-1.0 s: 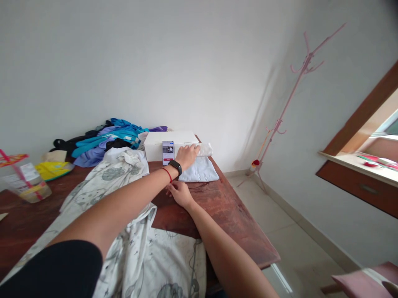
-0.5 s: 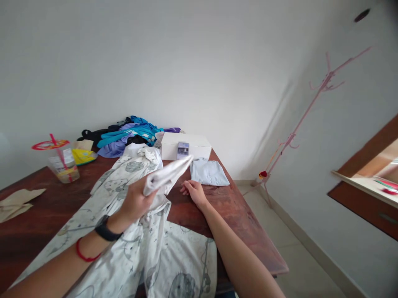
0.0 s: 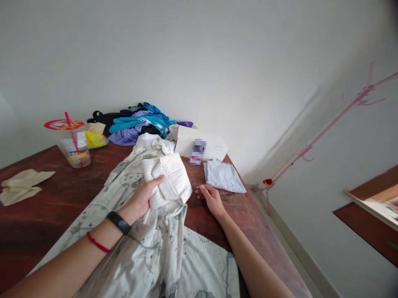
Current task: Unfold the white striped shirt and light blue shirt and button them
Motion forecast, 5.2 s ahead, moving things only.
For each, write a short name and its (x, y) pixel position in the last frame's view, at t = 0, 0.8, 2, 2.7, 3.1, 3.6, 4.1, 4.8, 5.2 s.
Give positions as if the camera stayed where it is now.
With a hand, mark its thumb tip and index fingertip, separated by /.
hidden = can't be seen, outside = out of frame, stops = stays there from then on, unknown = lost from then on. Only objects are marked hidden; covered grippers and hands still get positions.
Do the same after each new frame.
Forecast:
white striped shirt: (168, 177) (177, 183) (180, 186) (183, 185) (181, 183) stops
left hand: (165, 177)/(166, 172) (178, 187)/(177, 182) (180, 191)/(180, 183) (185, 194)/(181, 185) (180, 190)/(177, 180) (178, 187)/(176, 178) (176, 188)/(174, 180) (177, 189)/(175, 182) (169, 195)/(171, 184)
right hand: (201, 186)/(196, 190) (198, 188)/(196, 194) (197, 191)/(195, 196) stops

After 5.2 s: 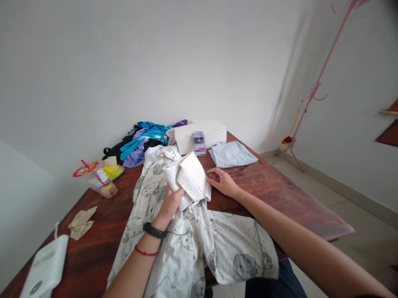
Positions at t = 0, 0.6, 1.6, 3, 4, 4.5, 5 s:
left hand: (183, 190)/(183, 181) (192, 186)/(187, 176) (190, 183)/(187, 178) (183, 180)/(180, 175) stops
right hand: (207, 180)/(207, 175) (205, 189)/(202, 171) (210, 172)/(206, 174) (205, 196)/(200, 170) (204, 195)/(200, 173) stops

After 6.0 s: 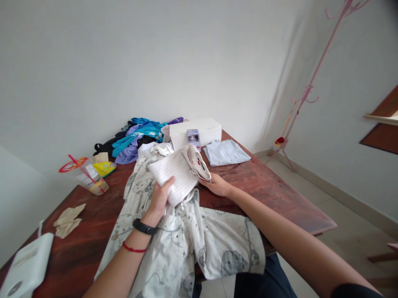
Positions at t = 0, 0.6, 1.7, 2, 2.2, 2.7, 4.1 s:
white striped shirt: (179, 174) (180, 174) (183, 179) (183, 179) (183, 179) (185, 181) (186, 182)
right hand: (199, 180)/(193, 175) (198, 180)/(193, 174) (204, 171)/(202, 172) stops

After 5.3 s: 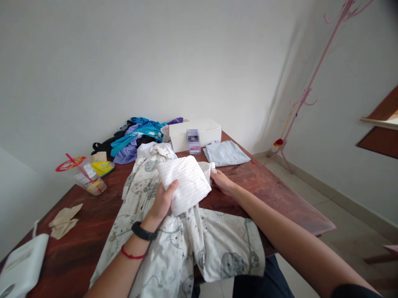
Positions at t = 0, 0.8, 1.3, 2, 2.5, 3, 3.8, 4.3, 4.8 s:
white striped shirt: (186, 183) (187, 183) (187, 183) (188, 184) (188, 184) (187, 184) (185, 188) (186, 191) (187, 191)
left hand: (178, 179)/(177, 172) (179, 180)/(178, 172) (179, 180)/(178, 172) (180, 181)/(181, 174) (181, 181)/(182, 175) (181, 181)/(182, 175) (162, 172)/(165, 170) (168, 176)/(168, 177) (169, 177)/(170, 178)

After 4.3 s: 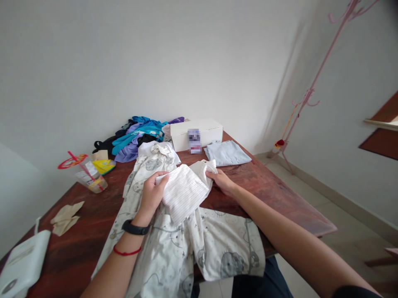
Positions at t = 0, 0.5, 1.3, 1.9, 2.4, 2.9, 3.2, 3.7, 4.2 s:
white striped shirt: (187, 190) (187, 191) (187, 191) (188, 191) (186, 191) (171, 212) (173, 217) (171, 226) (163, 235)
left hand: (169, 176)/(169, 176) (170, 176)/(171, 177) (171, 177)/(171, 177) (172, 176)/(172, 177) (166, 176)/(167, 177) (137, 173)/(147, 184) (171, 176)/(174, 184) (185, 212)/(201, 203) outside
right hand: (204, 173)/(202, 173) (204, 172)/(203, 173) (204, 173)/(202, 174) (204, 172)/(202, 174) (204, 172)/(203, 173) (208, 168)/(207, 166) stops

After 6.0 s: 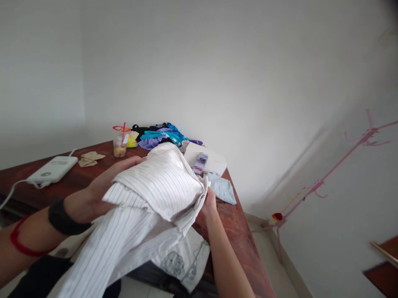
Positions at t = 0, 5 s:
white striped shirt: (155, 199) (171, 225)
left hand: (142, 160)/(146, 164) (148, 215)/(158, 202)
right hand: (202, 186)/(200, 185) (190, 192)/(192, 196)

